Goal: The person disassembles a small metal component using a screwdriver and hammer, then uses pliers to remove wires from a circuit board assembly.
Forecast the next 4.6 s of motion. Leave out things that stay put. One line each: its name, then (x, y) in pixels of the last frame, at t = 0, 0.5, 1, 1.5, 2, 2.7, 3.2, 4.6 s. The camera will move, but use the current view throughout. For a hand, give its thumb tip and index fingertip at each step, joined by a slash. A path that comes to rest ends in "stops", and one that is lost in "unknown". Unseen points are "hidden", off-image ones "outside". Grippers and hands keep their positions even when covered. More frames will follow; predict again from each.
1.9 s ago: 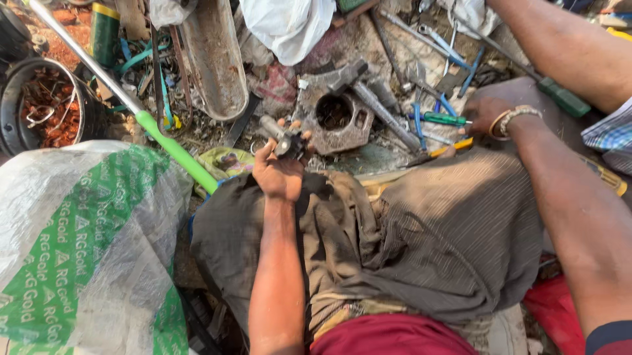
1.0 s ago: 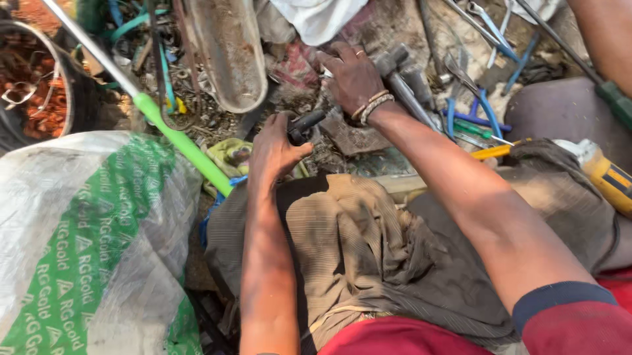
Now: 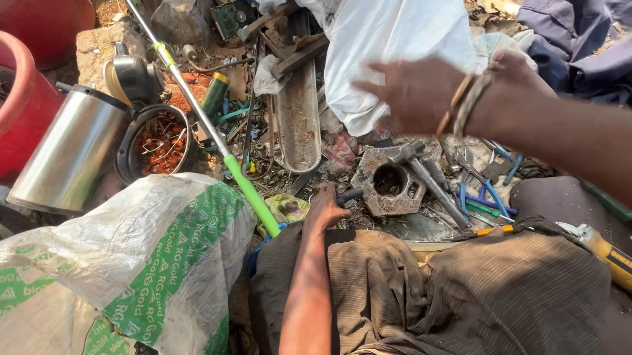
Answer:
black valve component with tubular stem: (346, 197) (342, 187) (349, 181) (348, 187) (356, 185) (353, 181) (353, 191) (359, 186)
steel hammer: (423, 173) (414, 165) (412, 146) (373, 171) (381, 165) (396, 133) (397, 152) (414, 162)
left hand: (349, 214)/(335, 186) (344, 209)/(331, 184) (354, 201)/(337, 183) (355, 205)/(339, 186) (357, 206)/(343, 186) (359, 207)/(342, 186) (358, 207)/(342, 195) (344, 172)/(355, 170)
right hand: (398, 155)/(395, 138) (422, 202)/(442, 195) (417, 176)/(427, 181) (381, 192)/(399, 200) (384, 190)/(403, 207) (402, 170)/(411, 178) (404, 185)/(410, 191) (362, 204)/(370, 184)

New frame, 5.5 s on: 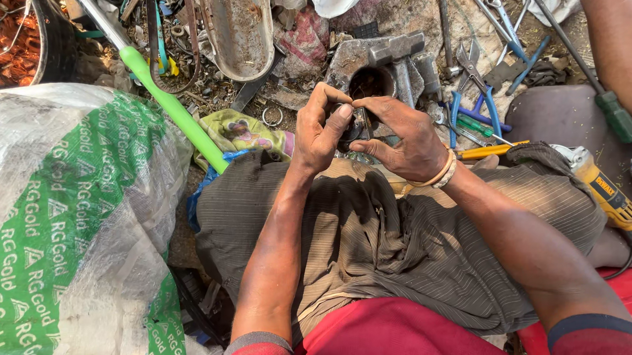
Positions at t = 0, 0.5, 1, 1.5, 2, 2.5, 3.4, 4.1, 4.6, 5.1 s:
black valve component with tubular stem: (354, 126) (362, 121) (312, 82) (306, 89) (330, 103) (313, 89) (359, 106) (373, 103) (358, 83) (287, 78)
small green-handled screwdriver: (478, 128) (478, 128) (470, 122) (480, 115) (516, 60) (483, 124) (473, 121) stops
metal sleeve with square bracket: hidden hidden hidden hidden hidden hidden (366, 108) (287, 74) (359, 121) (384, 116)
left hand: (350, 106)/(347, 105) (344, 99)/(349, 102) (286, 73)/(307, 71) (295, 72)/(310, 63) (324, 86)/(330, 90) (301, 69)/(307, 60) (345, 99)/(343, 75) (260, 76)/(268, 53) (340, 112)/(350, 91) (289, 84)/(297, 83)
right hand: (354, 153)/(360, 103) (372, 147)/(375, 81) (473, 137)/(476, 132) (480, 125)/(487, 108) (520, 81)/(522, 67) (450, 91)/(461, 64) (351, 137)/(364, 86) (386, 127)/(367, 96) (376, 97)/(356, 92) (381, 135)/(384, 108)

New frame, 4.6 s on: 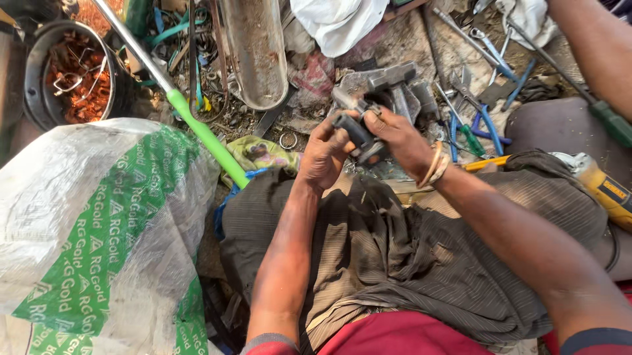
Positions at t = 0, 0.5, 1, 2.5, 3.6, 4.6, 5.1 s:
black valve component with tubular stem: (355, 106) (298, 109) (296, 94) (330, 122) (335, 119) (338, 137) (340, 139)
steel hammer: (396, 89) (396, 89) (396, 89) (396, 94) (419, 56) (451, 57) (487, 49)
metal sleeve with square bracket: (359, 138) (379, 131) hidden hidden hidden hidden hidden
left hand: (342, 131)/(350, 114) (300, 113)/(307, 113) (296, 101)/(298, 97) (337, 128)/(316, 119) (333, 137)/(317, 114) (338, 157)/(319, 138) (336, 159)/(320, 139)
right hand: (369, 115)/(356, 116) (378, 147)/(379, 125) (422, 16)/outside (402, 125)/(408, 126) (410, 105)/(423, 86) (429, 108)/(438, 106) (444, 102)/(453, 103)

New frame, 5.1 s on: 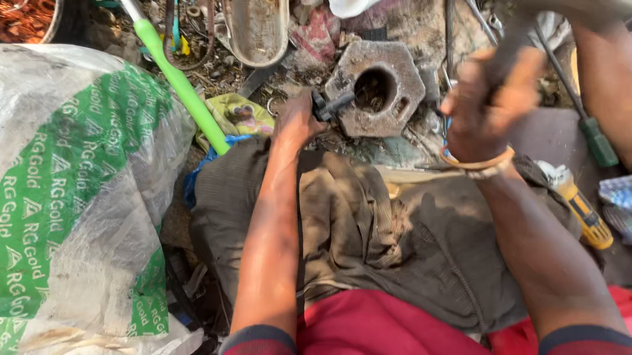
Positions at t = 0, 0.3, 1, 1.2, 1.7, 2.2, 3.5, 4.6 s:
black valve component with tubular stem: (330, 106) (325, 120) (335, 106) (330, 104) (330, 104) (334, 108) (338, 108) (341, 109)
steel hammer: (518, 35) (388, 84) (501, 49) (374, 98) (375, 94) (386, 97) (434, 84) (409, 51)
left hand: (322, 126)/(309, 101) (320, 127)/(310, 103) (329, 131)/(316, 107) (333, 121)/(319, 99) (337, 126)/(321, 105) (340, 130)/(321, 106) (337, 132)/(318, 95) (335, 127)/(323, 92)
right hand: (466, 85)/(472, 88) (390, 116)/(404, 101) (447, 107)/(460, 93) (381, 124)/(391, 115) (381, 123)/(391, 112) (389, 132)/(398, 114) (407, 124)/(414, 121) (406, 82)/(410, 99)

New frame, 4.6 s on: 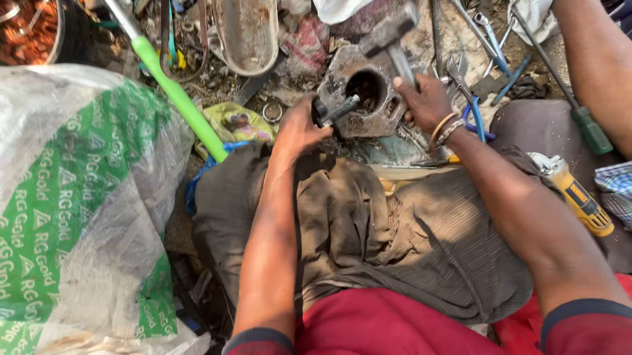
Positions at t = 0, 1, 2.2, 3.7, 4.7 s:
black valve component with tubular stem: (335, 111) (327, 99) (319, 96) (329, 102) (306, 104)
steel hammer: (397, 51) (356, 90) (355, 87) (425, 49) (425, 49)
small silver cylindrical pin: hidden hidden hidden (379, 88) (389, 100)
left hand: (330, 130)/(316, 97) (328, 122)/(310, 82) (332, 108)/(314, 89) (330, 128)/(319, 85) (382, 119)/(380, 99)
right hand: (396, 81)/(402, 98) (376, 123)/(381, 104) (368, 123)/(376, 107) (391, 87)/(389, 81) (395, 110)/(396, 86)

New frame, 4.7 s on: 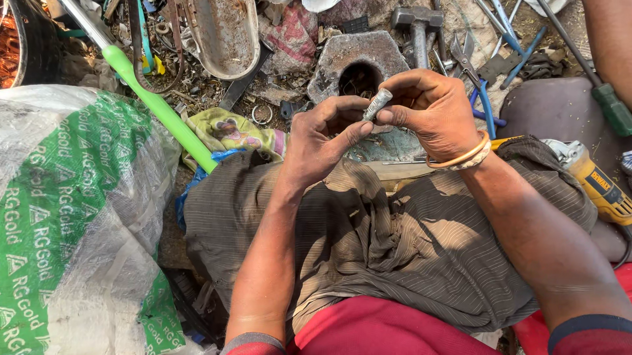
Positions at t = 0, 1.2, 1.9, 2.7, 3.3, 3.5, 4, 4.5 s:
small silver cylindrical pin: (376, 105) (371, 101) (368, 101) (366, 101) (322, 128) hidden hidden hidden
left hand: (369, 127)/(367, 104) (365, 114)/(362, 96) (352, 105)/(350, 101) (351, 107)/(347, 98) (324, 138)/(309, 110) outside (252, 93)/(225, 69) (309, 123)/(299, 94)
right hand: (384, 115)/(384, 88) (375, 117)/(376, 89) (372, 114)/(377, 85) (370, 115)/(375, 86) (364, 115)/(372, 87) (365, 110)/(369, 94) (354, 116)/(355, 102) (430, 51)/(435, 41)

